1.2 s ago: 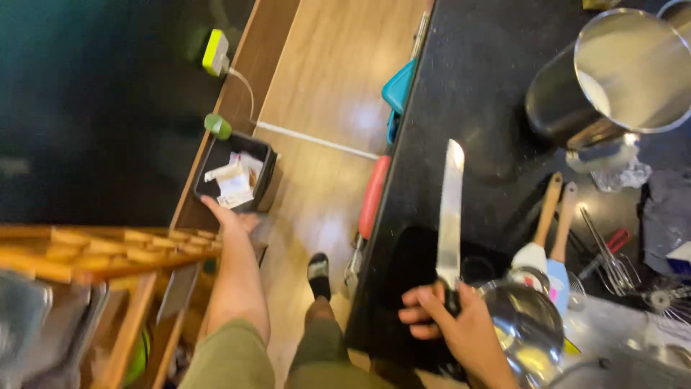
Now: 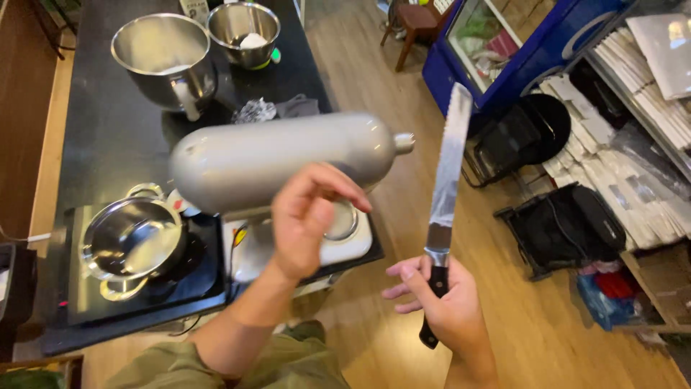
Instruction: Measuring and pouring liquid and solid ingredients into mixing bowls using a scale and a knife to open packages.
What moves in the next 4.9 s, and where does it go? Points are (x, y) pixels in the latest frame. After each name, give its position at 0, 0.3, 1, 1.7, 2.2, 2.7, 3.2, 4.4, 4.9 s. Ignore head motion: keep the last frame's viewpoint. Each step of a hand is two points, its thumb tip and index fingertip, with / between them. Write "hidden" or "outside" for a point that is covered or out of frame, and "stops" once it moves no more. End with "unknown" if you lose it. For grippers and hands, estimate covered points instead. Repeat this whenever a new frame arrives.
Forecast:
serrated knife with black handle: (443, 216) (497, 162) (405, 85) (299, 35) outside (243, 15) (238, 24) (243, 8) (243, 8)
clear plastic wrap: (256, 111) (256, 111) (256, 111) (256, 111) (256, 111) (256, 111) (256, 111) (278, 78) (323, 140)
left hand: (323, 204)/(347, 192) (497, 146)/(496, 147) (373, 92)/(369, 97) (286, 90)/(281, 99) (279, 84)/(279, 91) (278, 78)/(278, 87) (292, 98)/(292, 106) (288, 77)/(288, 82) (340, 147)/(339, 151)
right hand: (408, 267)/(414, 274) (476, 194)/(480, 195) (413, 105)/(419, 105) (320, 46)/(325, 44) outside (258, 5)/outside (254, 15)/(245, 5) (280, 81)/(268, 77) (308, 136)/(305, 139)

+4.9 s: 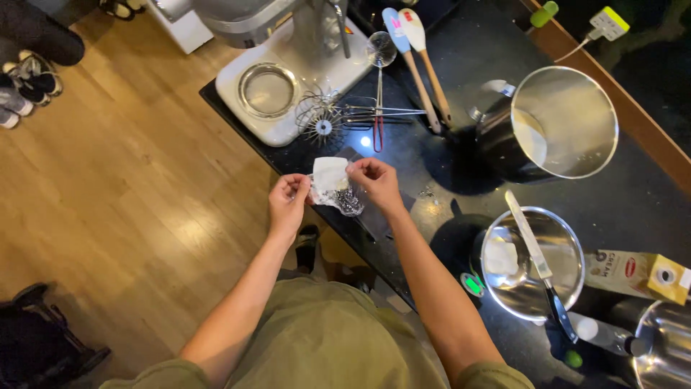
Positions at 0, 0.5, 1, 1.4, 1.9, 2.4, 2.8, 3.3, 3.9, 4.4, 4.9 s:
clear plastic wrap: (336, 189) (326, 179) (330, 179) (328, 178) (328, 171) (330, 171) (332, 164) (309, 159) (243, 132) (236, 142) (190, 119)
white cream cheese block in blue-white pack: (330, 175) (330, 175) (330, 175) (330, 175) (327, 169) (329, 169) (331, 162) (307, 158) (244, 132) (233, 143) (183, 121)
dark grey cloth: (370, 205) (370, 205) (370, 205) (370, 205) (370, 205) (370, 205) (370, 205) (355, 165) (202, 104) (226, 190) (284, 179)
left hand: (307, 180)/(307, 180) (296, 166)/(296, 167) (304, 160)/(303, 159) (288, 154)/(284, 148) (335, 186)/(323, 147) (335, 186)/(323, 149) (314, 201)/(307, 149) (284, 169)/(287, 134) (230, 148)/(243, 111) (223, 167)/(246, 132) (170, 133)/(209, 109)
right hand: (350, 171)/(352, 169) (345, 158)/(346, 158) (357, 162)/(357, 164) (357, 160)/(356, 162) (327, 176)/(345, 149) (307, 182)/(351, 149) (307, 169)/(352, 146) (300, 164)/(339, 153) (220, 132)/(269, 127) (217, 194)/(271, 163) (301, 197)/(306, 178)

